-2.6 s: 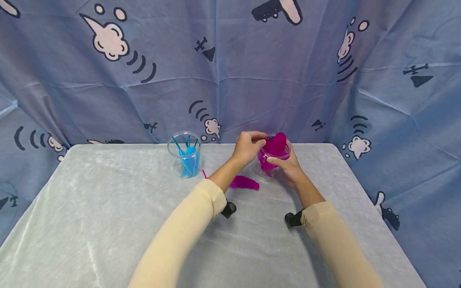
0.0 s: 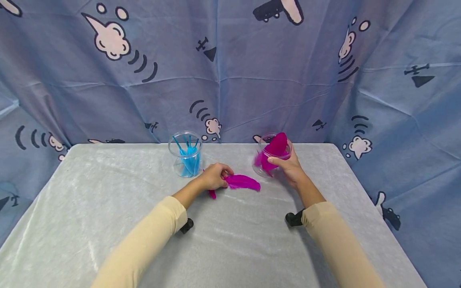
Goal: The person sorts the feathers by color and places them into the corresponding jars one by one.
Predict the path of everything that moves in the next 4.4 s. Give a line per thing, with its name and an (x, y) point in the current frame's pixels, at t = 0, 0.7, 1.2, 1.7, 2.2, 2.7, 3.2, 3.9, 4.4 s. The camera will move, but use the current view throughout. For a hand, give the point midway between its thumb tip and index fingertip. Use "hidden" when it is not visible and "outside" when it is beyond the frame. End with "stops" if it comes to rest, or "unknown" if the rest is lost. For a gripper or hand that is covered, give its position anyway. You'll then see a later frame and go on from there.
broad magenta feather: (243, 182) (247, 176) (255, 159) (261, 135) (268, 136) (272, 143) (273, 148) (273, 153) (268, 157)
left hand: (238, 180) (244, 171) (250, 152) (257, 134) (264, 133) (271, 138) (278, 142) (281, 143) (278, 147)

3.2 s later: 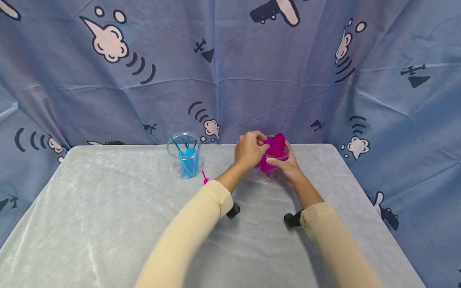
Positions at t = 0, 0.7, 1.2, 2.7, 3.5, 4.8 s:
broad magenta feather: (271, 149) (271, 153) (266, 158) hidden hidden hidden
small narrow magenta feather: (207, 186) (207, 186) (207, 186) (207, 186) (213, 188) (241, 167)
left hand: (276, 142) (279, 143) (275, 148) (217, 182) (220, 186) (246, 168)

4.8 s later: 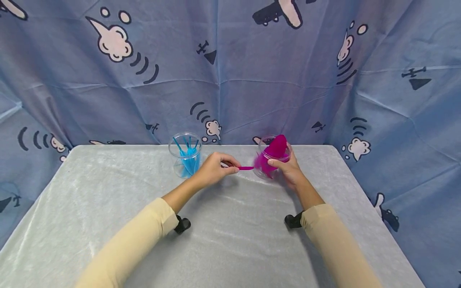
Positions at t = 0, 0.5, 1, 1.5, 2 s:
small narrow magenta feather: (243, 168) (259, 151) (271, 133) (277, 131) hidden
left hand: (248, 169) (262, 154) (275, 139) (281, 136) unknown

